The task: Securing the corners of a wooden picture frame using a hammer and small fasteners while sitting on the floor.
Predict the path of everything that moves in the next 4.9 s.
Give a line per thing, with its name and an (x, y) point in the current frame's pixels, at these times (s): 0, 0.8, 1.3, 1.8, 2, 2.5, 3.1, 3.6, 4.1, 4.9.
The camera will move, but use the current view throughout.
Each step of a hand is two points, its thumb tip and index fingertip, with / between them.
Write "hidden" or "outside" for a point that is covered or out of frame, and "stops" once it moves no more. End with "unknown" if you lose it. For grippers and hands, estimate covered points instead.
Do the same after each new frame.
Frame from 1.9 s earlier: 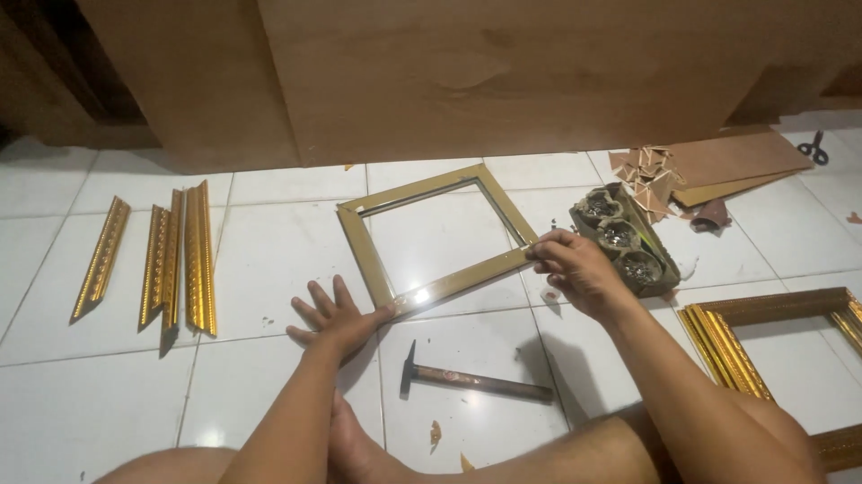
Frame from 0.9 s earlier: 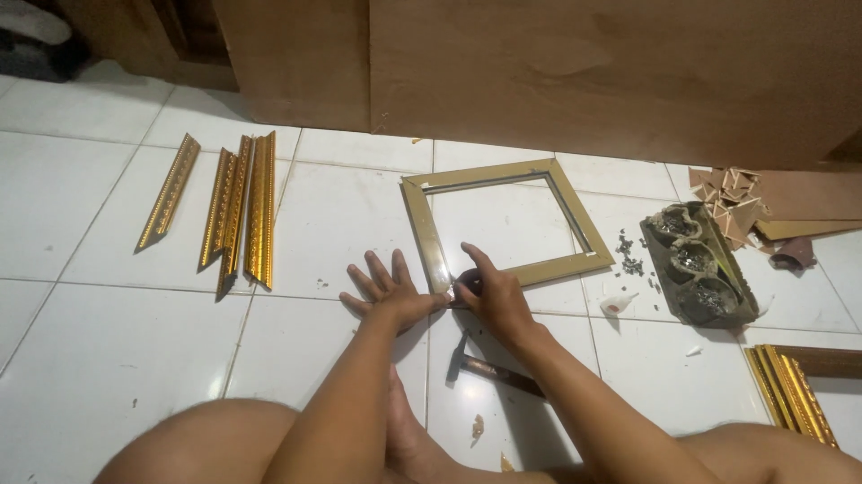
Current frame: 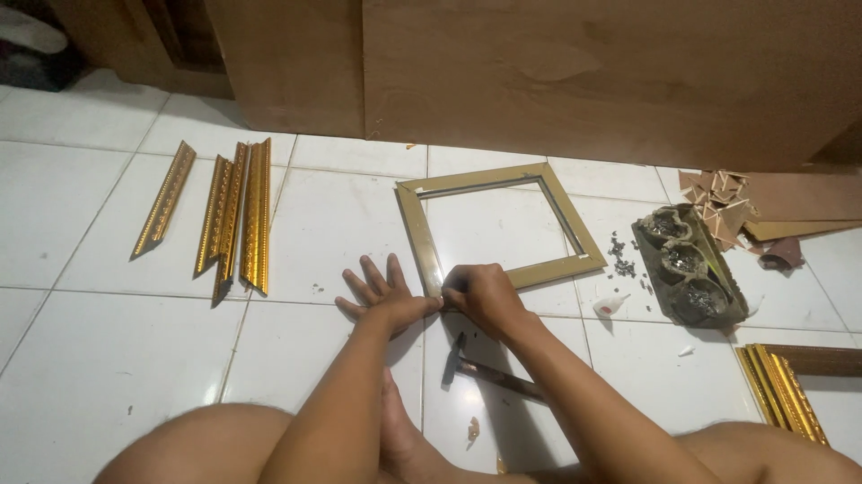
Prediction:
small hammer with wooden handle: (498, 378) (498, 378) (498, 378) (498, 378) (498, 378) (498, 378) (493, 372) (486, 307) (482, 310) (484, 298)
left hand: (445, 300)/(388, 260) (441, 278)/(387, 260) (449, 286)/(387, 259) (450, 286)/(388, 259) (445, 291)/(388, 258) (441, 286)/(446, 279) (436, 290)/(447, 284) (436, 284)/(444, 278) (436, 285)/(445, 281) (442, 309)/(377, 250)
right hand: (447, 294)/(446, 286) (456, 290)/(457, 280) (455, 291)/(454, 281) (454, 288)/(453, 278) (456, 288)/(455, 280) (458, 289)/(457, 279) (491, 388)/(489, 372) (489, 315)/(477, 287) (485, 320)/(472, 286) (486, 308)/(477, 269)

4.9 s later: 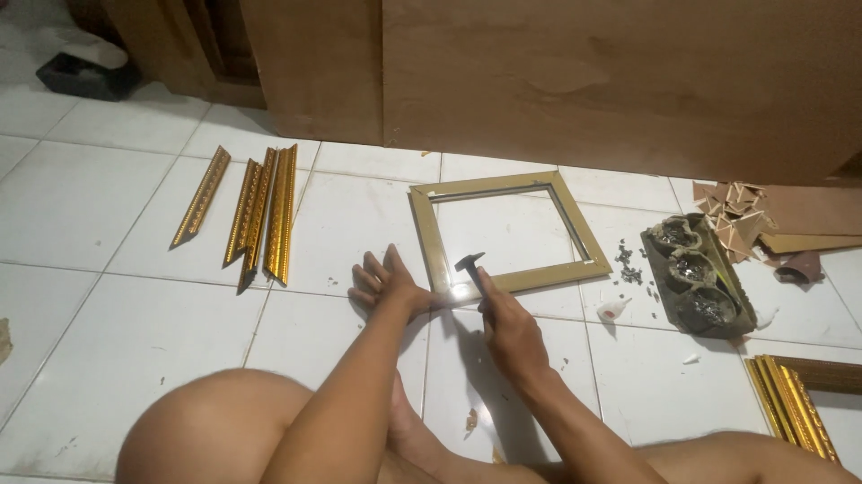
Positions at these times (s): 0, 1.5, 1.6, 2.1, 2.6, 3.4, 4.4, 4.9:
gold wooden picture frame: (508, 237) (507, 236) (506, 235) (506, 231) (504, 231) (503, 236) (463, 222) (498, 215)
small hammer with wooden handle: (492, 300) (489, 302) (482, 317) (484, 311) (486, 315) (516, 363) (532, 381) (532, 381)
left hand: (447, 305)/(389, 248) (451, 304)/(385, 254) (454, 304)/(386, 250) (457, 302)/(387, 249) (451, 304)/(388, 251) (427, 295)/(408, 292) (354, 226)/(360, 229) (367, 190)/(391, 199)
right hand: (490, 305)/(482, 268) (485, 308)/(477, 269) (480, 315)/(466, 280) (486, 310)/(469, 277) (484, 313)/(469, 279) (513, 370)/(504, 343) (592, 272)/(591, 263) (597, 268)/(574, 263)

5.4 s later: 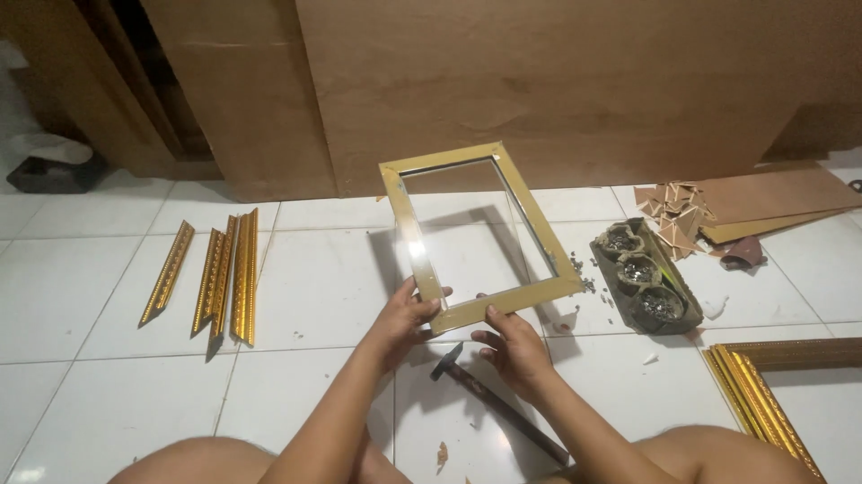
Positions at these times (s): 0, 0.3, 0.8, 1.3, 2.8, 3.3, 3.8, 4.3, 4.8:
gold wooden picture frame: (478, 234) (460, 258) stops
small hammer with wooden handle: (493, 403) (493, 403) (493, 403) (493, 403) (493, 403) (493, 403) (493, 403) (493, 397) (464, 349)
left hand: (442, 305)/(434, 276) (430, 311)/(413, 284) (403, 320)/(392, 292) (414, 313)/(374, 298) (405, 322)/(338, 307) stops
right hand: (488, 307)/(481, 307) (486, 321)/(483, 325) (487, 326)/(477, 339) (589, 218)/(574, 243) (579, 275)/(584, 268) (427, 324)/(420, 297) (416, 321)/(417, 287) (440, 365)/(451, 350) (440, 347)/(447, 333)

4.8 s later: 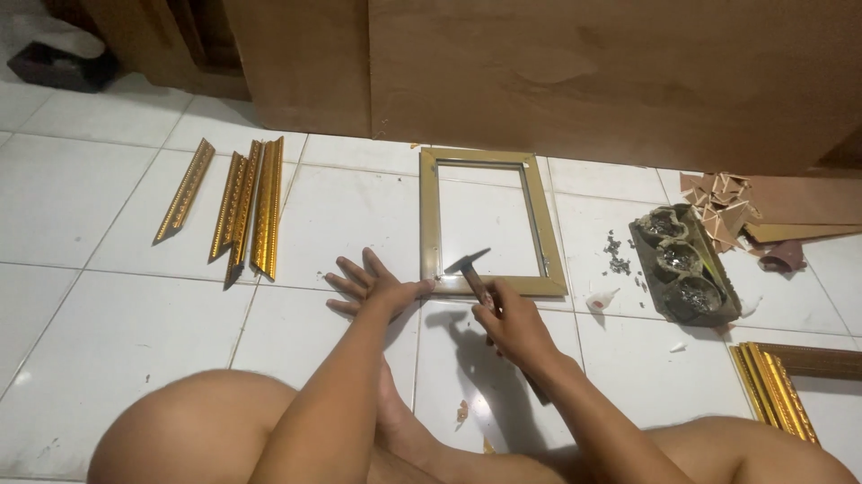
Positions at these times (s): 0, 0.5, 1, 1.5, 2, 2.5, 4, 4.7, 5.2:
gold wooden picture frame: (490, 222) (491, 223) (490, 223) (490, 221) (489, 223) (487, 223) (481, 227) (471, 188) (522, 201)
small hammer with wooden handle: (496, 316) (475, 305) (477, 291) (472, 305) (475, 288) (469, 296) (483, 383) stops
left hand: (435, 286)/(364, 253) (436, 284)/(364, 253) (434, 286)/(364, 253) (435, 285)/(364, 252) (437, 285)/(363, 253) (438, 285)/(363, 254) (458, 300)/(476, 272) (454, 236)/(467, 250) (411, 266)/(410, 263)
right hand: (474, 310)/(479, 297) (475, 308)/(457, 277) (476, 299)/(466, 264) (471, 309)/(459, 271) (473, 299)/(464, 258) (467, 304)/(452, 264) (492, 322)/(483, 352) (510, 276)/(468, 283) (578, 236)/(557, 261)

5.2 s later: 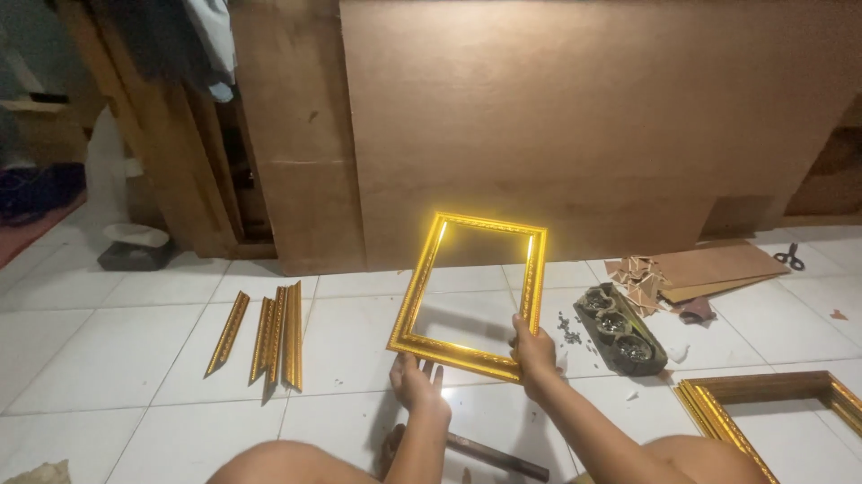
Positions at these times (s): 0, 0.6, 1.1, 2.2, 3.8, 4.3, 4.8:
gold wooden picture frame: (471, 296) (535, 282) (765, 295) (803, 443) (798, 423) stops
left hand: (406, 353)/(405, 353) (459, 351)/(455, 353) (616, 321)/(611, 321) (697, 379)/(699, 379) (496, 418)/(465, 404) (560, 420)/(574, 394) (455, 351)/(504, 362)
right hand: (518, 315)/(511, 336) (609, 308)/(586, 327) (847, 386)/(816, 382) outside (480, 399)/(470, 370) (537, 367)/(496, 362) (496, 401)/(494, 366)

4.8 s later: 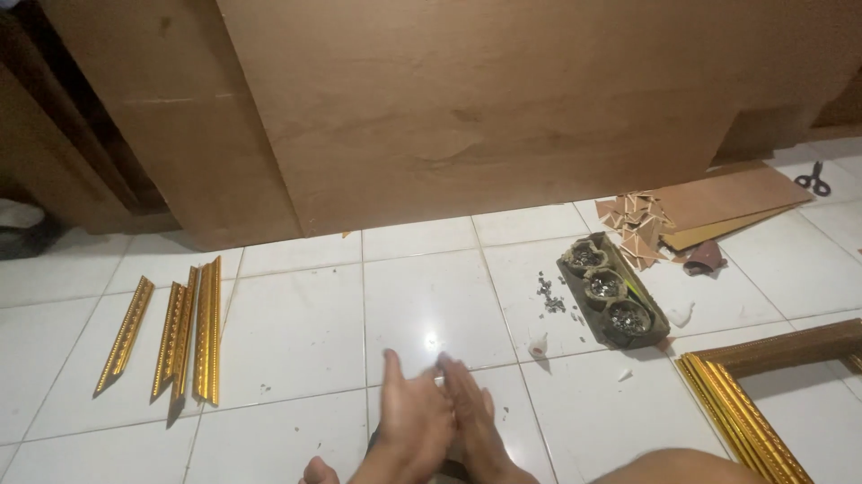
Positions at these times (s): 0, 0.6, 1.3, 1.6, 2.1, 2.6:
left hand: (390, 351)/(457, 354) (539, 458)/(504, 401) (512, 448)/(515, 417) (548, 455)/(513, 388) (553, 481)/(559, 452) outside/(525, 403)
right hand: (444, 409)/(445, 360) (559, 360)/(497, 340) (552, 362)/(495, 351) (545, 359)/(480, 343) (541, 355)/(479, 346) (543, 368)/(488, 365)

